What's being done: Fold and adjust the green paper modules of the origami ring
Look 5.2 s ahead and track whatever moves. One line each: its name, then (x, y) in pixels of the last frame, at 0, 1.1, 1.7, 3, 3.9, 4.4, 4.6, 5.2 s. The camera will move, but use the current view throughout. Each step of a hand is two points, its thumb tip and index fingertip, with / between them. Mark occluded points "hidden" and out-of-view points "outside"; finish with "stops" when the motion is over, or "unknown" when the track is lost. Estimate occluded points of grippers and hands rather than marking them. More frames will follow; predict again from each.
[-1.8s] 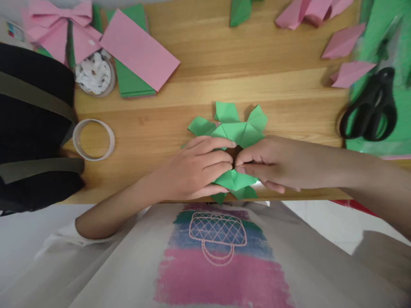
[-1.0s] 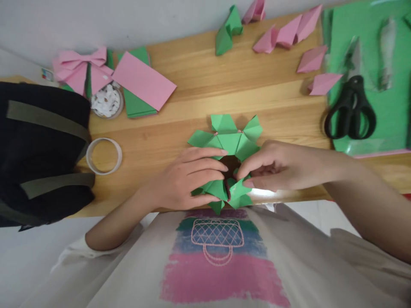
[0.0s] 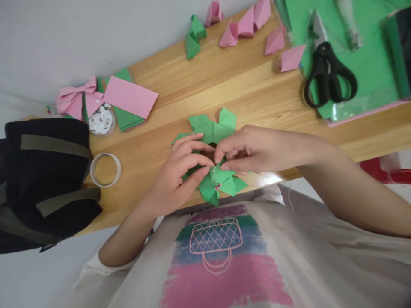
green origami ring: (211, 156) (211, 157) (208, 150) (199, 132) (202, 135) stops
left hand: (210, 168)/(216, 170) (219, 176)/(216, 175) (214, 167)/(215, 167) (196, 148)/(199, 155) (200, 162)/(202, 148) (199, 162)/(197, 153) (200, 164)/(197, 152) (200, 162)/(201, 153)
right hand: (224, 170)/(224, 175) (225, 167)/(223, 173) (220, 159)/(224, 164) (200, 141)/(209, 145) (204, 145)/(208, 151) (205, 146)/(206, 153) (205, 147)/(206, 153) (205, 148)/(212, 153)

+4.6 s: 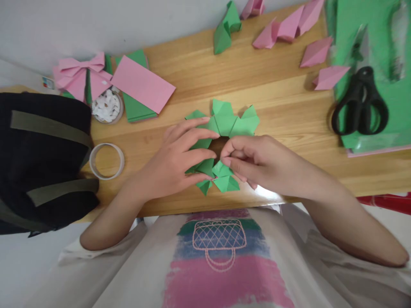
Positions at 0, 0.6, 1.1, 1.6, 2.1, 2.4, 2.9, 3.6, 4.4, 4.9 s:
green origami ring: (220, 147) (222, 148) (224, 146) (227, 152) (227, 152) (226, 152) (224, 154) (222, 155) (225, 155) (221, 157)
left hand: (215, 176)/(213, 162) (215, 173)/(217, 164) (217, 175)/(219, 170) (217, 174)/(220, 177) (224, 180)/(214, 178) (228, 174)/(214, 177) (222, 169)/(212, 179) (219, 172)/(210, 182) (222, 192)/(222, 167) (221, 186)/(218, 170)
right hand: (225, 161)/(225, 168) (226, 164)/(232, 170) (227, 164)/(231, 171) (232, 173)/(232, 181) (231, 174)/(233, 183) (234, 175)/(231, 183) (231, 175)/(231, 181) (224, 172)/(227, 178) (228, 169)/(222, 174) (230, 171)/(229, 174)

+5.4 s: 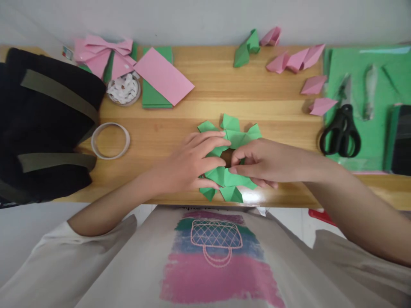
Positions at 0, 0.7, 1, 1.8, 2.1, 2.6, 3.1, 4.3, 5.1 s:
left hand: (219, 187)/(221, 168) (219, 189)/(223, 172) (222, 186)/(222, 171) (226, 188)/(224, 174) (227, 189)/(224, 174) (227, 188)/(225, 174) (225, 186)/(228, 173) (225, 198)/(229, 176) (214, 172)/(223, 165)
right hand: (233, 171)/(242, 181) (226, 176)/(243, 179) (227, 177)/(229, 171) (222, 178)/(224, 184) (226, 177)/(226, 186) (233, 177)/(228, 183) (242, 172)/(232, 167) (244, 174)/(257, 185) (238, 169)/(241, 179)

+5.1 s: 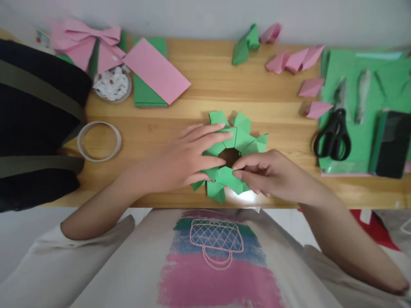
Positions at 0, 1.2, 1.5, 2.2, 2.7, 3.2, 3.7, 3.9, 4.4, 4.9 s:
green origami ring: (229, 157) (221, 164) (224, 156) (221, 145) stops
left hand: (211, 175)/(220, 168) (212, 172)/(211, 175) (209, 158)/(211, 163) (208, 156)/(216, 152) (211, 154)/(212, 154) (212, 154)/(213, 156) (206, 152)/(212, 151) (208, 155)/(207, 144) (210, 158)/(210, 153) (210, 159)/(210, 158)
right hand: (235, 175)/(238, 184) (223, 176)/(221, 178) (221, 163)/(222, 172) (221, 155)/(218, 162) (220, 157)/(218, 166) (223, 158)/(219, 159) (221, 154)/(218, 159) (222, 158)/(219, 163) stops

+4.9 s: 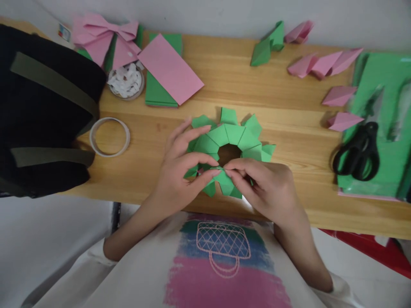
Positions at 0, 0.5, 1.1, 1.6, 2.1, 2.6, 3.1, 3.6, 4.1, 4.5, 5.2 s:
green origami ring: (229, 154) (229, 155) (228, 154) (228, 155) (227, 155) (225, 159) (222, 161) (221, 165) (219, 168) (219, 162) (221, 160)
left hand: (217, 167)/(217, 166) (217, 169)/(217, 167) (217, 169)/(215, 169) (217, 168)/(216, 170) (217, 170)/(214, 170) (211, 178)/(211, 172) (205, 167)/(207, 169) (192, 167)/(196, 164) (204, 180)/(201, 174) (208, 182)/(206, 174) (201, 175)/(206, 166)
right hand: (230, 169)/(226, 172) (227, 172)/(221, 169) (226, 170)/(222, 173) (226, 171)/(221, 171) (225, 171)/(222, 173) (225, 171)/(219, 178) (225, 166)/(223, 174) (222, 166)/(223, 175) (225, 181)/(224, 187) (227, 178)/(224, 184) (225, 174)/(223, 179)

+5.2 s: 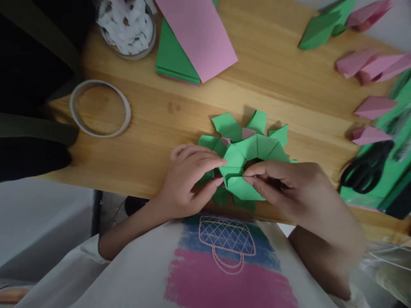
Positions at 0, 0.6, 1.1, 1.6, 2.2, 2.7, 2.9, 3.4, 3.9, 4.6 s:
green origami ring: (248, 162) (251, 163) (255, 168) (255, 181) (262, 197) (259, 187) (260, 183) (260, 182) (262, 185) (259, 180)
left hand: (221, 175)/(230, 167) (215, 171)/(227, 167) (217, 176)/(231, 175) (224, 190)/(242, 187) (242, 213)/(244, 203) (242, 204)/(243, 196) (240, 205)/(244, 194) (240, 205)/(245, 193) (239, 206)/(249, 193) (236, 205)/(254, 192)
right hand: (249, 178)/(245, 183) (257, 186)/(252, 184) (253, 188)/(248, 178) (254, 199)/(244, 199) (257, 232)/(243, 221) (254, 228)/(227, 197) (257, 218)/(234, 203) (268, 214)/(238, 195) unknown

